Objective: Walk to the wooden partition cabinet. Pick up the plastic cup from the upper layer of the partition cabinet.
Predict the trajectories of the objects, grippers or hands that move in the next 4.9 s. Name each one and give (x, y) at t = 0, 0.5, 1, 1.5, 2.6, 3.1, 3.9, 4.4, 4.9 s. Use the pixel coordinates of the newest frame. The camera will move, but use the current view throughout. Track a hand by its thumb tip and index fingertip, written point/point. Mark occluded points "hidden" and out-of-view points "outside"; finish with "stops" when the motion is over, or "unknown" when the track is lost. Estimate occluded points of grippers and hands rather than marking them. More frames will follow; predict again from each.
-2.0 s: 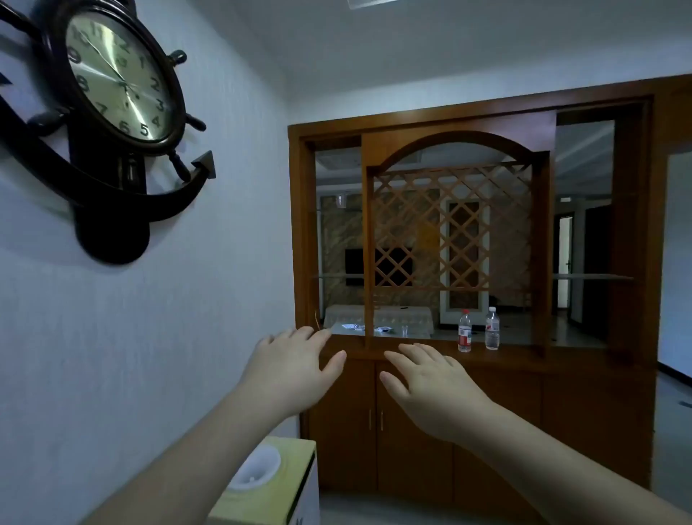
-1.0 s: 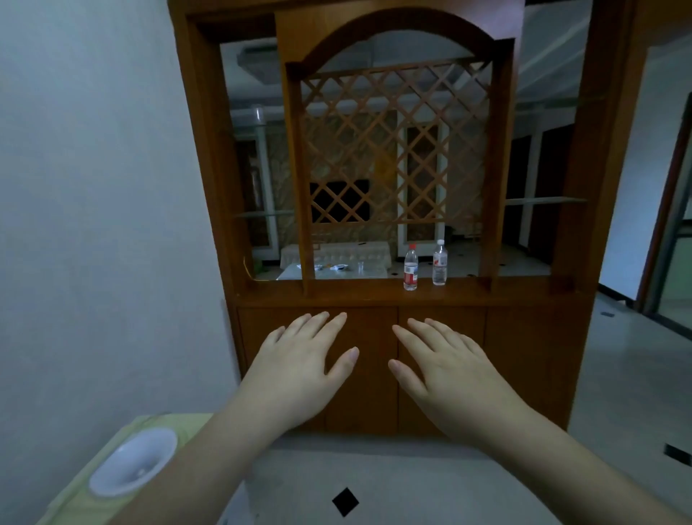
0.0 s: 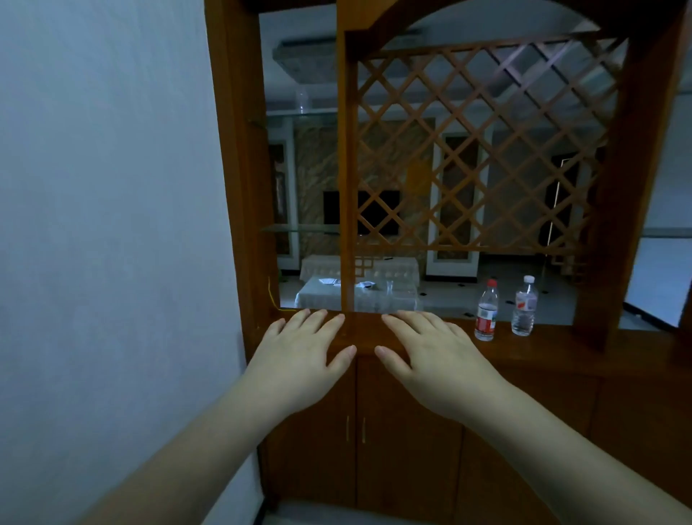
clear plastic cup: (303, 102) (303, 102) (303, 102) (303, 102) (303, 102) (300, 104) (299, 93) (286, 107) (310, 145)
left hand: (354, 343)/(343, 305) (371, 275)/(359, 258) (351, 228)/(342, 217) (308, 196)/(302, 185) (297, 120)/(295, 105) (294, 117)/(287, 94) (281, 104)/(275, 98) (278, 118)/(290, 119) (302, 153)/(313, 153)
right hand: (374, 343)/(379, 305) (383, 270)/(384, 252) (365, 224)/(365, 210) (316, 195)/(317, 183) (305, 111)/(308, 96) (288, 93)/(308, 91) (286, 85)/(300, 87) (277, 103)/(285, 98) (302, 134)/(307, 134)

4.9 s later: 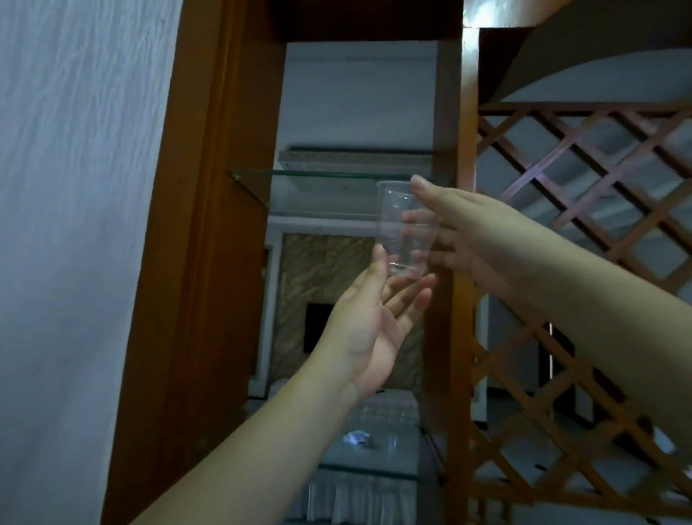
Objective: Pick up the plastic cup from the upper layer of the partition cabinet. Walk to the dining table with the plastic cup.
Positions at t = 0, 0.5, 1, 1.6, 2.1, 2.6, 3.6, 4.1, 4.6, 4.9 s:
clear plastic cup: (407, 228) outside outside hidden hidden hidden hidden hidden hidden hidden
left hand: (384, 249)/(407, 253) outside outside unknown
right hand: (411, 188)/(408, 198) outside outside unknown

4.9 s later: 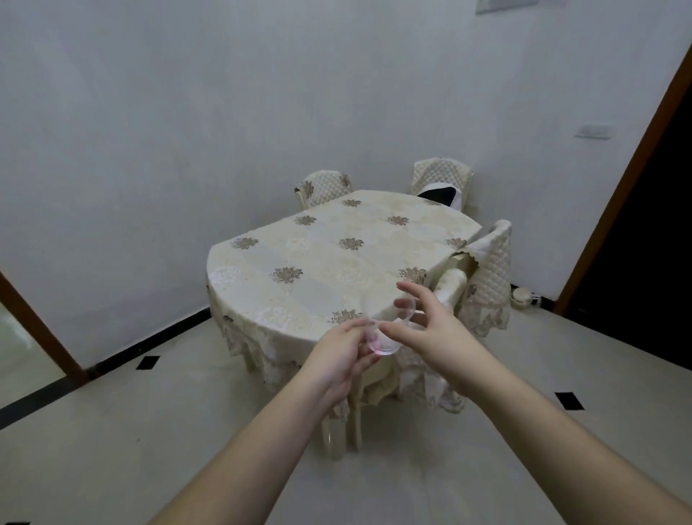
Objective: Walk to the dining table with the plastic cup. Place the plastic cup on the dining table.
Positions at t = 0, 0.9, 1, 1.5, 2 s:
clear plastic cup: (386, 323) (392, 272) (391, 271) (377, 277) (372, 284)
left hand: (373, 342)/(382, 326) (383, 280)/(389, 275) (384, 280)/(390, 271) (371, 282)/(378, 276) (362, 288)/(364, 287)
right hand: (380, 322)/(395, 278) (390, 274)/(394, 253) (391, 275)/(392, 255) (376, 282)/(376, 266) (371, 285)/(371, 272)

